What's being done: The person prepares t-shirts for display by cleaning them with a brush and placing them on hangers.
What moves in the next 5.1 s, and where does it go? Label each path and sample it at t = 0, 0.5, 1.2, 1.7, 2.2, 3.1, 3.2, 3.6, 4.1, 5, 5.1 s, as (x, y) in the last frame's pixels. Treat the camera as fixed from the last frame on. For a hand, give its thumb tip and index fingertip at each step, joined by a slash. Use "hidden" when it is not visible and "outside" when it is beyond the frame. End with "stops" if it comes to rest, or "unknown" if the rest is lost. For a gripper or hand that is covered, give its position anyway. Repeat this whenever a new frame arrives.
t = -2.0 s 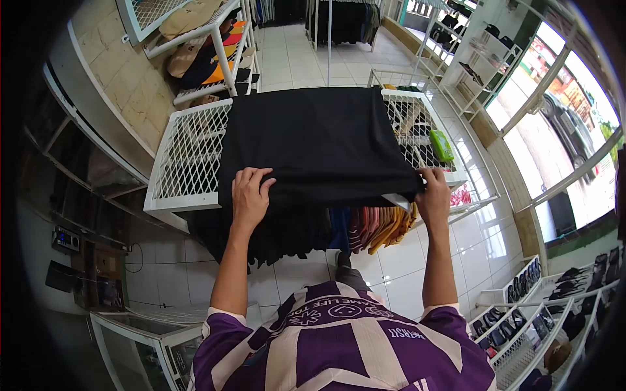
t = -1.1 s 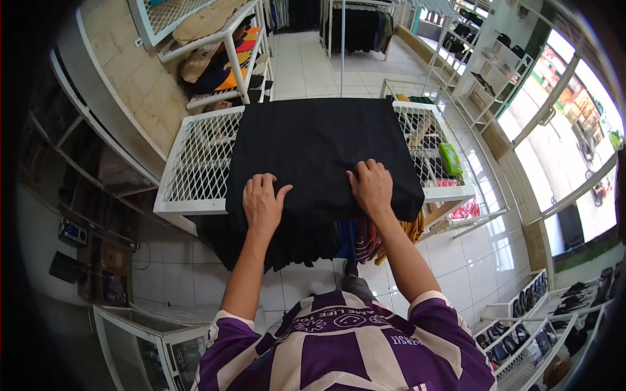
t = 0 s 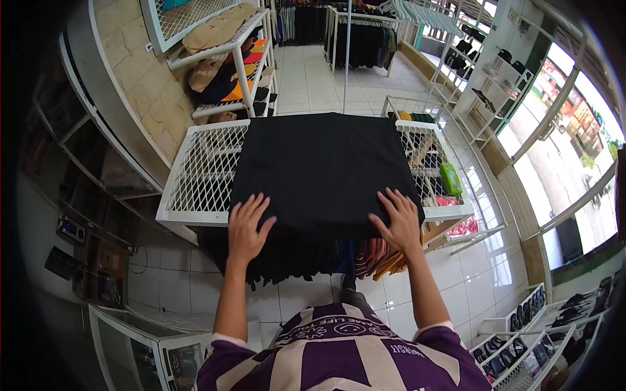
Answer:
black t-shirt with small white chest lettering: (325, 176) (329, 188) (328, 177) (326, 179) (326, 177) (322, 184) (322, 183) (320, 177) (315, 166) (312, 150) (315, 159)
left hand: (273, 218)/(267, 199) (255, 251)/(256, 246) (282, 209)/(281, 193) (290, 192)/(281, 184) (284, 211)/(276, 195) (284, 199)/(281, 193) (281, 199)/(283, 190) (284, 192)/(280, 182) (283, 187)/(275, 178) (287, 184)/(277, 172) (289, 162)/(277, 140)
right hand: (372, 216)/(382, 193) (407, 248)/(410, 244) (409, 206)/(412, 202) (362, 184)/(368, 186) (368, 210)/(377, 192) (393, 192)/(398, 195) (392, 193)/(396, 188) (386, 183)/(390, 169) (324, 123)/(330, 122) (328, 29)/(325, 27) (332, 20)/(326, 15)

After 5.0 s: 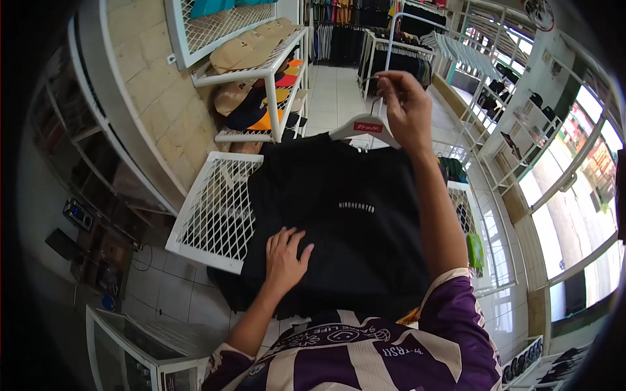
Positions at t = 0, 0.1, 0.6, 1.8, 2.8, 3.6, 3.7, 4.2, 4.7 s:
black t-shirt with small white chest lettering: (344, 225) (349, 255) (323, 353) outside outside outside outside outside outside
white hanger with red logo: (367, 128) (373, 147) (331, 246) outside outside outside outside outside outside
left hand: (310, 246)/(301, 231) (318, 236)/(307, 211) (274, 277)/(267, 266) outside outside outside outside outside outside
right hand: (382, 82)/(378, 78) (397, 84)/(390, 75) (368, 305)/(378, 293) outside (328, 385)/(325, 382) outside (338, 390)/outside (338, 389)/outside outside

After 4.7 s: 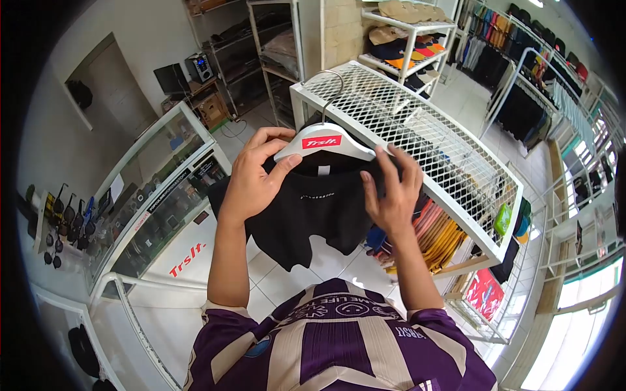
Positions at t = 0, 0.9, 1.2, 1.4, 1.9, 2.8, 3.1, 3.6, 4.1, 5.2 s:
black t-shirt with small white chest lettering: (315, 208) (447, 243) (427, 228) (379, 220) (294, 235) (297, 214) (292, 223) (286, 228) (254, 219) (258, 224)
white hanger with red logo: (322, 141) (457, 202) (419, 185) (367, 176) (265, 198) (257, 198) (267, 204) (259, 211) (267, 229) (287, 232)
green cleaning brush: (502, 219) (505, 213) (504, 199) (436, 190) (362, 186) (375, 176) (344, 173) (344, 172) (332, 164) (326, 178)
left hand: (296, 156)/(290, 146) (464, 205)/(453, 196) (426, 187)/(412, 184) (377, 174)/(362, 177) (268, 193)/(259, 201) (257, 198)/(251, 200) (272, 210)/(267, 204) (262, 216)/(260, 206) (251, 245)/(263, 219) (273, 242)/(286, 223)
right hand: (368, 173)/(380, 147) (493, 213)/(509, 211) (491, 203)/(510, 191) (412, 202)/(437, 176) (348, 195)/(370, 168) (367, 178)/(386, 161) (335, 183)/(355, 158) (340, 181)/(356, 159) (331, 174)/(339, 151) (327, 192)/(328, 164)

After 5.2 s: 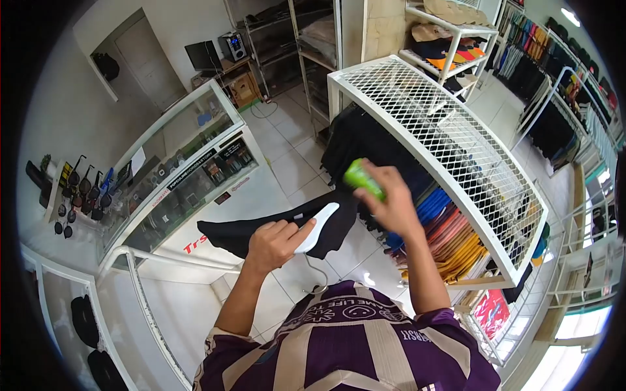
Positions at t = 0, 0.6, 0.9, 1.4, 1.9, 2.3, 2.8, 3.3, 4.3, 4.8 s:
black t-shirt with small white chest lettering: (284, 217) (296, 222) (315, 247) (328, 244) (302, 222) (307, 213) (313, 227) (312, 241) (302, 244) (274, 222)
white hanger with red logo: (313, 229) (312, 230) (302, 234) (312, 188) (279, 178) (258, 197) (275, 204) (282, 205) (285, 225) (294, 231)
green cleaning brush: (363, 180) (373, 189) (385, 195) (353, 220) (336, 211) (390, 176) (383, 186) (378, 189) (331, 206) (333, 192)
left hand: (296, 237)/(313, 220) (295, 242)/(311, 220) (306, 242)/(297, 225) (328, 201)/(300, 178) (273, 181)/(276, 187) (250, 197)/(260, 201) (266, 203)/(276, 212) (275, 206)/(280, 211) (284, 231)/(283, 219) (273, 236)/(290, 220)
right hand: (360, 193)/(364, 163) (367, 200)/(376, 175) (379, 205)/(386, 181) (337, 243)/(348, 207) (328, 226)/(338, 194) (375, 177)/(400, 162) (376, 187)/(399, 168) (366, 196)/(389, 171) (336, 213)/(345, 179) (331, 207)/(336, 178)

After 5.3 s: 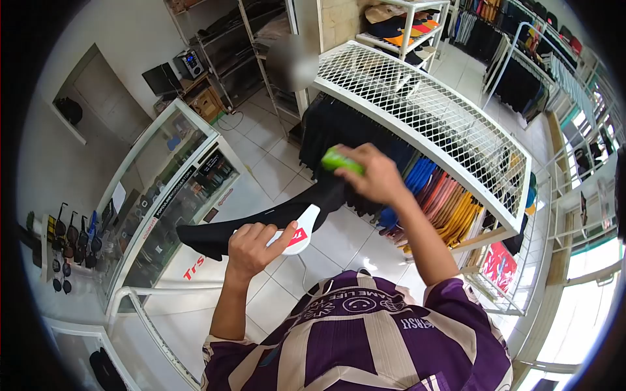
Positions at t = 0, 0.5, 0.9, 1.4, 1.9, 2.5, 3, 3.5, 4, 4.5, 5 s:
black t-shirt with small white chest lettering: (281, 218) (291, 214) (318, 220) (356, 211) (382, 206) (370, 202) (276, 245) (206, 304) (168, 309) (164, 297) (158, 291)
white hanger with red logo: (297, 228) (300, 229) (279, 189) (317, 171) (336, 168) (321, 189) (245, 248) (174, 288) (140, 301) (144, 294) (139, 292)
green cleaning brush: (340, 161) (382, 155) (358, 185) (421, 173) (446, 172) (475, 146) (481, 152) stops
right hand: (340, 173)/(340, 148) (374, 161)/(379, 143) (358, 195)/(374, 169) (410, 179)/(436, 165) (445, 175)/(464, 164) (470, 142)/(486, 134) (307, 299)/(297, 274) (217, 275)/(219, 267) (183, 279)/(183, 272) (179, 277)/(175, 272) (204, 267)/(194, 257)

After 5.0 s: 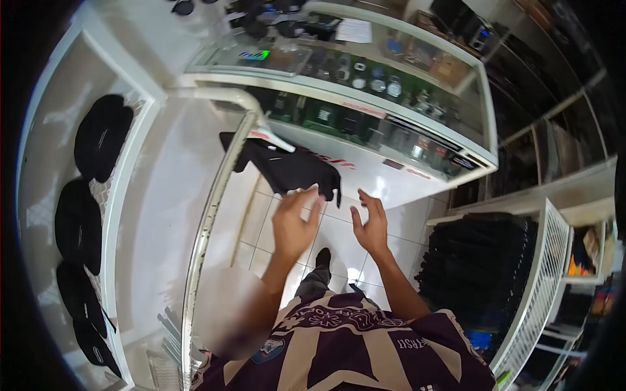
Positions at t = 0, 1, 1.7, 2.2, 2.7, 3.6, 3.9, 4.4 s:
left hand: (319, 201)/(314, 191) outside outside outside outside outside outside outside
right hand: (354, 208)/(360, 191) outside outside outside outside outside outside outside

